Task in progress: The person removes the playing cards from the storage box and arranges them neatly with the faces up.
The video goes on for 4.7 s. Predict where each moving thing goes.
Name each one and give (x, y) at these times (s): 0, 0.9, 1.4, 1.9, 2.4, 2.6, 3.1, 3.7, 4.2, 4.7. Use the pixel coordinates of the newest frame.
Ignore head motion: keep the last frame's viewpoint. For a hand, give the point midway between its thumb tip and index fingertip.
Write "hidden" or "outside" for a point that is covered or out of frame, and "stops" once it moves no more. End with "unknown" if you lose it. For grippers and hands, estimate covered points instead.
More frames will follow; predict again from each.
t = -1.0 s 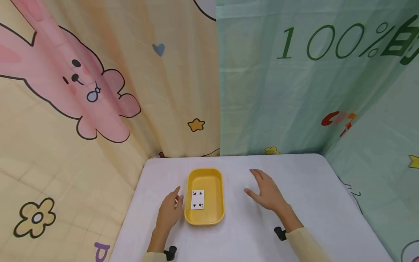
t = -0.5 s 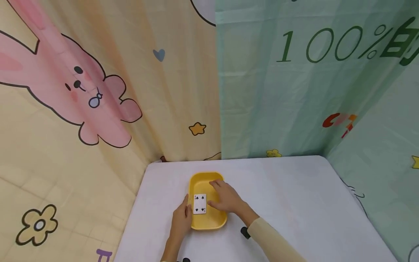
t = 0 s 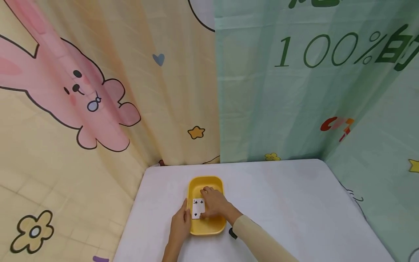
four of spades playing card: (198, 208) (199, 208) (200, 205) (214, 187) (239, 191) (240, 195) (241, 200) stops
right hand: (198, 206) (198, 212) (199, 207) (214, 189) (239, 192) (240, 197) (241, 202) (241, 202) (241, 201) (243, 199)

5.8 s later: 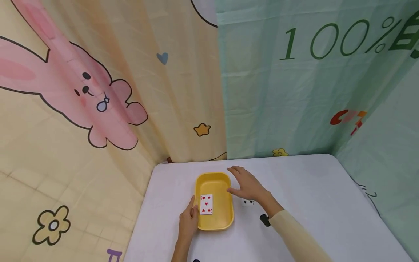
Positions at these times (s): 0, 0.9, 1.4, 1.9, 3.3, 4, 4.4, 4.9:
five of hearts playing card: (207, 205) (207, 205) (206, 205) (206, 205) (231, 185) (261, 192) stops
right hand: (225, 181) (205, 201) (204, 207) (204, 208) (229, 187) (260, 193) stops

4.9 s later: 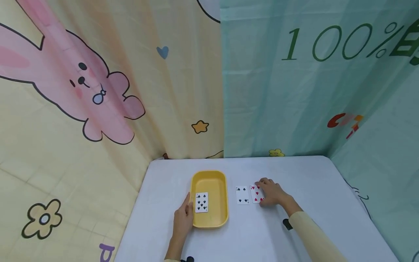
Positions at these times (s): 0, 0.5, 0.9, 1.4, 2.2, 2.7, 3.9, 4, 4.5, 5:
right hand: (256, 195) (256, 194) (256, 187) (238, 177) (202, 183) (197, 198) (197, 205) (197, 205) (197, 205) (200, 200)

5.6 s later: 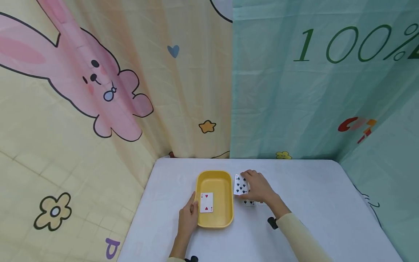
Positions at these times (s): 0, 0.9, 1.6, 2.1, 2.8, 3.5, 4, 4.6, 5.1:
seven of spades playing card: (241, 185) (278, 193) stops
right hand: (238, 187) (277, 194) (276, 196) (277, 196) (278, 196) (252, 181) (220, 181) (203, 193) (205, 201)

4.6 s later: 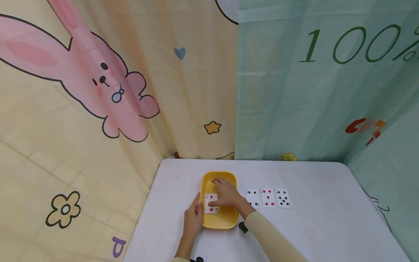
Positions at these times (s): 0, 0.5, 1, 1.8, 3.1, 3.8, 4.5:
two of hearts playing card: (211, 203) (211, 203) (212, 203) (211, 204) (230, 189) (283, 183) (299, 197)
right hand: (208, 194) (210, 202) (210, 204) (210, 206) (230, 191) (285, 185) (301, 199)

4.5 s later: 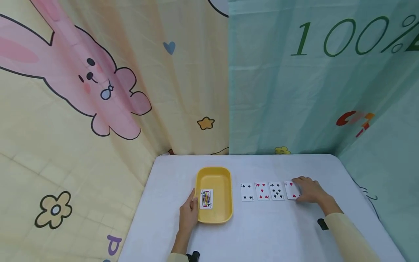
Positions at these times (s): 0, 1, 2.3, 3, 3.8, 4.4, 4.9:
right hand: (294, 192) (292, 192) (256, 167) (213, 183) (202, 201) stops

